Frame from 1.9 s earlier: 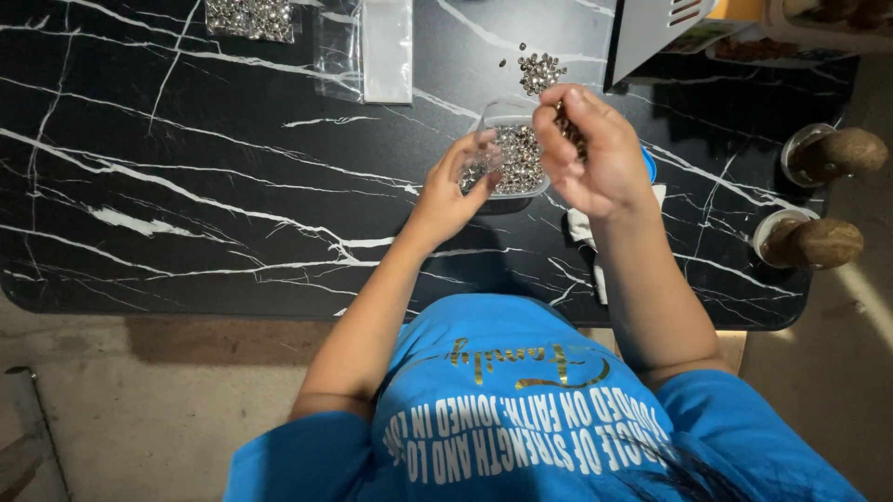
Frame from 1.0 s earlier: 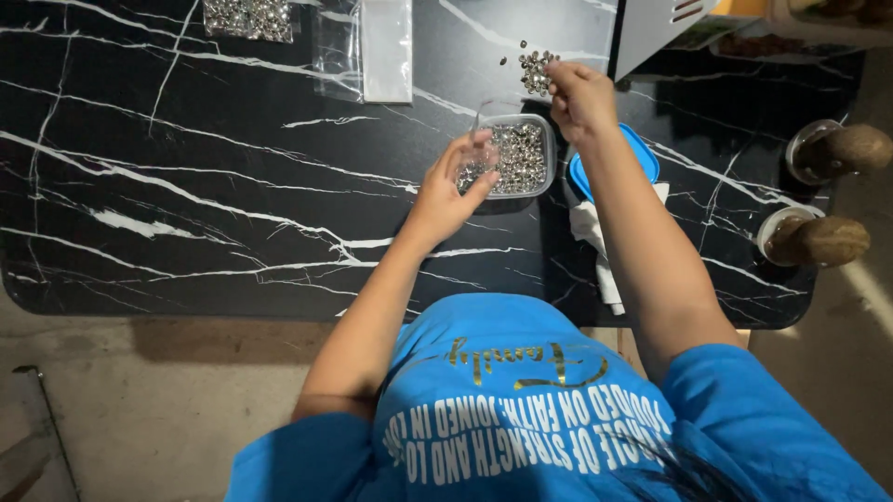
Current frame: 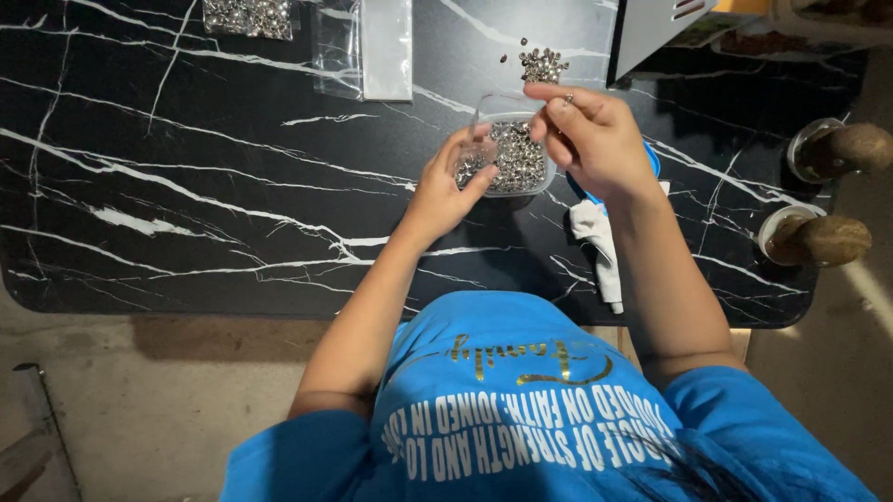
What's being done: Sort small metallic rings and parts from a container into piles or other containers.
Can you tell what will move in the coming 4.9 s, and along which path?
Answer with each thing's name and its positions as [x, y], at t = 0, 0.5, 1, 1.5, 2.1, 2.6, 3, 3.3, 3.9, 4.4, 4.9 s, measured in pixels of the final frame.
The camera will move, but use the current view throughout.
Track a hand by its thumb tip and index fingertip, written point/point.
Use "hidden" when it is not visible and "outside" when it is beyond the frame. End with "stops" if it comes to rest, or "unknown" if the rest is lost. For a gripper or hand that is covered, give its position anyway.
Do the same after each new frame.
handful of small metal rings: [567, 119] [572, 122] [577, 126] [582, 147] [575, 136] [570, 127] [579, 127] [566, 133] [560, 132] [552, 121] [557, 102]
right hand: [554, 105]/[530, 93] [528, 115]/[533, 102] [597, 82]/[550, 75] [581, 109]/[564, 109] [521, 144]/[505, 118] [577, 96]/[545, 73] [587, 86]/[563, 92] [566, 100]/[539, 87] [556, 97]/[536, 99] [540, 111]/[540, 96] [573, 81]/[557, 84]

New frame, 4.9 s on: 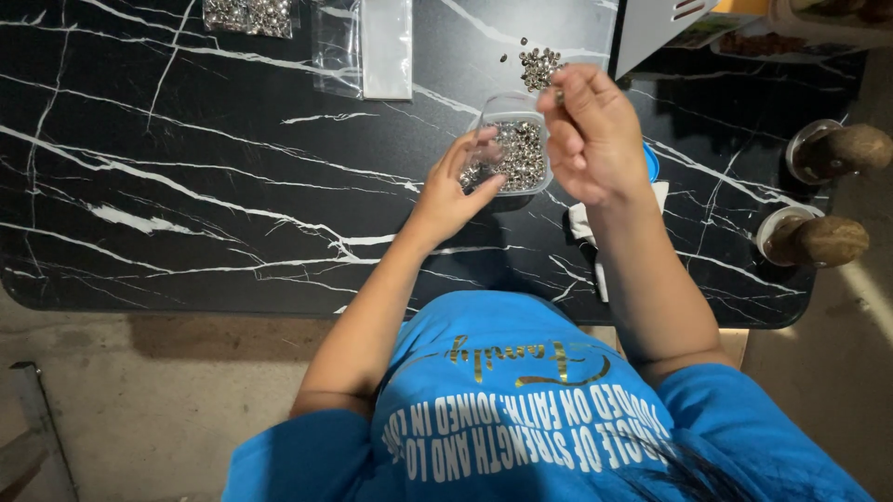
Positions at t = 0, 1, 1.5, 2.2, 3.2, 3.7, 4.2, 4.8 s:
clear plastic bag of metal rings: [483, 148] [483, 149] [485, 149] [481, 146] [485, 154] [485, 155] [477, 156] [464, 151]
handful of small metal rings: [561, 100] hidden hidden [574, 141] hidden hidden [567, 138] [558, 129]
left hand: [503, 182]/[493, 132] [502, 184]/[493, 132] [501, 185]/[497, 133] [501, 179]/[490, 129] [504, 188]/[496, 136] [505, 187]/[494, 136] [496, 188]/[483, 139] [484, 182]/[475, 133]
right hand: [577, 79]/[561, 82] [542, 111]/[538, 123] [544, 107]/[531, 106] [576, 117]/[563, 88] [538, 128]/[519, 91] [533, 139]/[504, 86] [563, 114]/[546, 86] [578, 101]/[557, 109]

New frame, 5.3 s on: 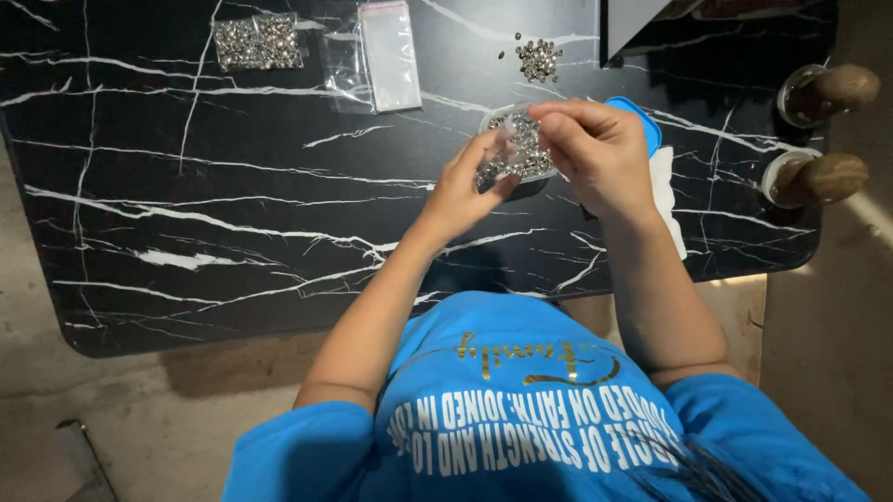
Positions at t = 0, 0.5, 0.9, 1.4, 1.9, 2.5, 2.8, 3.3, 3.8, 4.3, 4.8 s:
handful of small metal rings: [577, 116] [570, 114] [552, 121] [591, 98] [582, 96] [571, 93] hidden hidden hidden hidden [587, 98]
right hand: [553, 116]/[540, 115] [577, 111]/[570, 84] [565, 114]/[558, 98] [615, 68]/[579, 57] [582, 93]/[562, 78] [580, 87]/[546, 56] [554, 107]/[534, 103] [581, 74]/[556, 71] [599, 75]/[584, 73] [595, 74]/[556, 70] [595, 78]/[568, 59]

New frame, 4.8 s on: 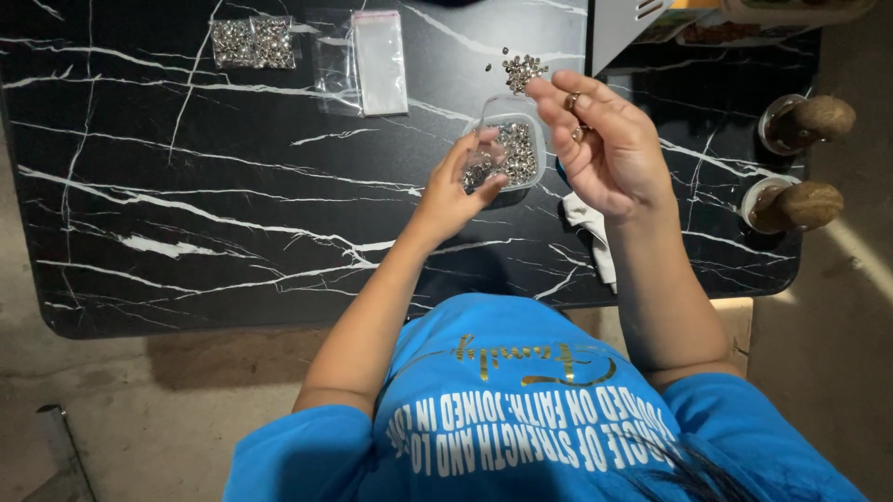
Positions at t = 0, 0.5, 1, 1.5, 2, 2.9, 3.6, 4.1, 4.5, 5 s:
clear plastic bag of metal rings: [486, 149] [486, 153] [486, 153] [481, 158] [488, 154] [489, 154] [486, 156] [485, 144] [423, 148] [420, 150]
handful of small metal rings: [575, 116] [578, 113] [581, 111] [584, 109] [601, 102] [578, 101] hidden hidden hidden hidden
left hand: [507, 184]/[494, 132] [509, 184]/[497, 134] [509, 187]/[495, 136] [502, 180]/[492, 135] [506, 178]/[499, 132] [509, 182]/[500, 135] [451, 158]/[493, 143] [451, 151]/[484, 128] [388, 153]/[432, 121] [388, 161]/[430, 130]
right hand: [584, 97]/[559, 77] [557, 109]/[542, 95] [536, 124]/[521, 101] [621, 76]/[602, 70] [623, 90]/[603, 81] [587, 88]/[580, 68] [541, 72]/[528, 35] [524, 70]/[525, 35] [468, 166]/[471, 146] [489, 137]/[490, 136]

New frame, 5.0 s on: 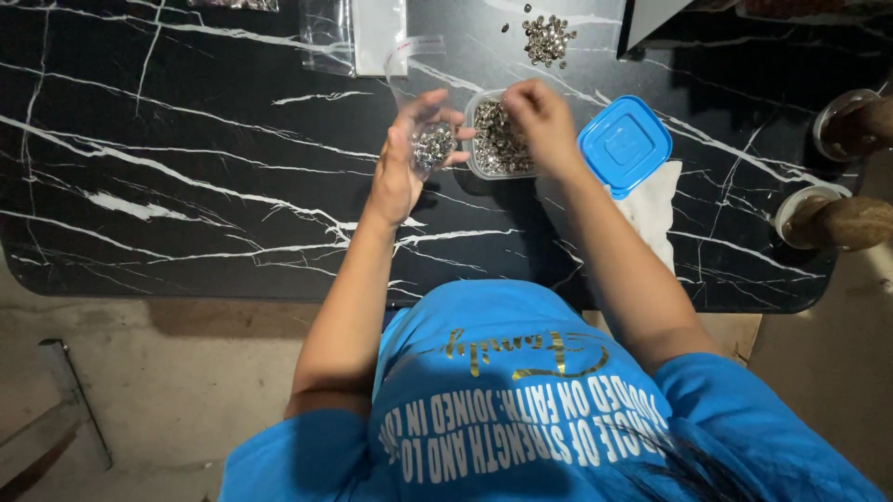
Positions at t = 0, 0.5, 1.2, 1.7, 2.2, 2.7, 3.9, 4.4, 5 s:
clear plastic bag of metal rings: [428, 120] [437, 120] [443, 118] [476, 110] [474, 109] [475, 110] [468, 111] [478, 114] [478, 113]
handful of small metal rings: hidden [530, 128] [539, 125] [559, 90] [558, 60] [538, 65] [561, 78] [550, 50] [560, 82]
left hand: [391, 132]/[440, 95] [405, 130]/[449, 96] [416, 126]/[457, 94] [452, 113]/[473, 78] [451, 114]/[480, 82] [452, 114]/[483, 82] [445, 116]/[473, 86] [457, 119]/[487, 88] [455, 121]/[483, 91]
right hand: [505, 103]/[506, 102] [523, 93]/[507, 97] [529, 84]/[519, 81] [528, 43]/[518, 43] [551, 17]/[519, 25] [530, 39]/[507, 28] [546, 48]/[537, 20] [514, 53]/[491, 29] [565, 15]/[543, 25]

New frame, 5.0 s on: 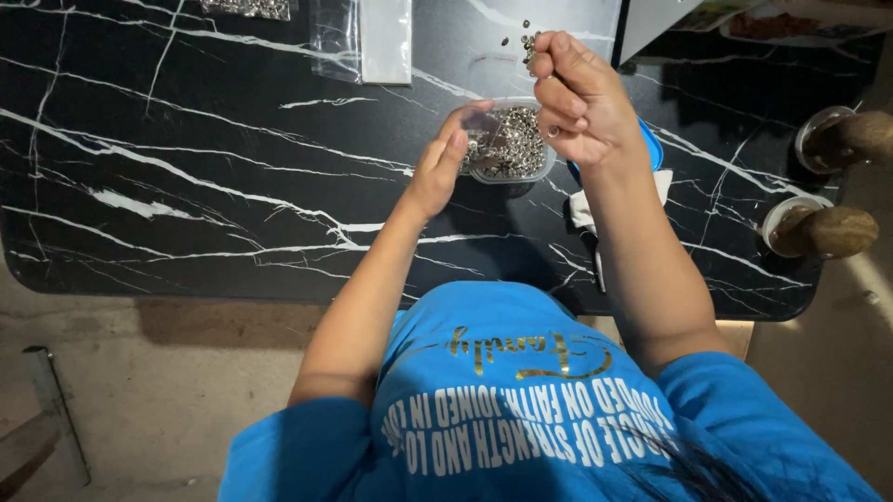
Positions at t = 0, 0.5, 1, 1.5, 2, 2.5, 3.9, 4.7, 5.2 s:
clear plastic bag of metal rings: [481, 125] [484, 128] [493, 134] [476, 131] [459, 124] [461, 124] [488, 138] stops
handful of small metal rings: [560, 98] [556, 72] [551, 67] [567, 76] [553, 115] [546, 125] hidden [562, 86] [535, 84]
left hand: [460, 132]/[487, 106] [464, 137]/[491, 111] [474, 140]/[500, 116] [483, 146]/[491, 110] [457, 138]/[469, 104] [458, 137]/[471, 103] [501, 164]/[503, 120] stops
right hand: [565, 37]/[545, 46] [550, 69]/[548, 59] [534, 68]/[522, 62] [576, 35]/[533, 33] [547, 91]/[527, 70] [536, 105]/[518, 99] [536, 84]/[523, 71] [578, 65]/[558, 73] [548, 80]/[528, 67]

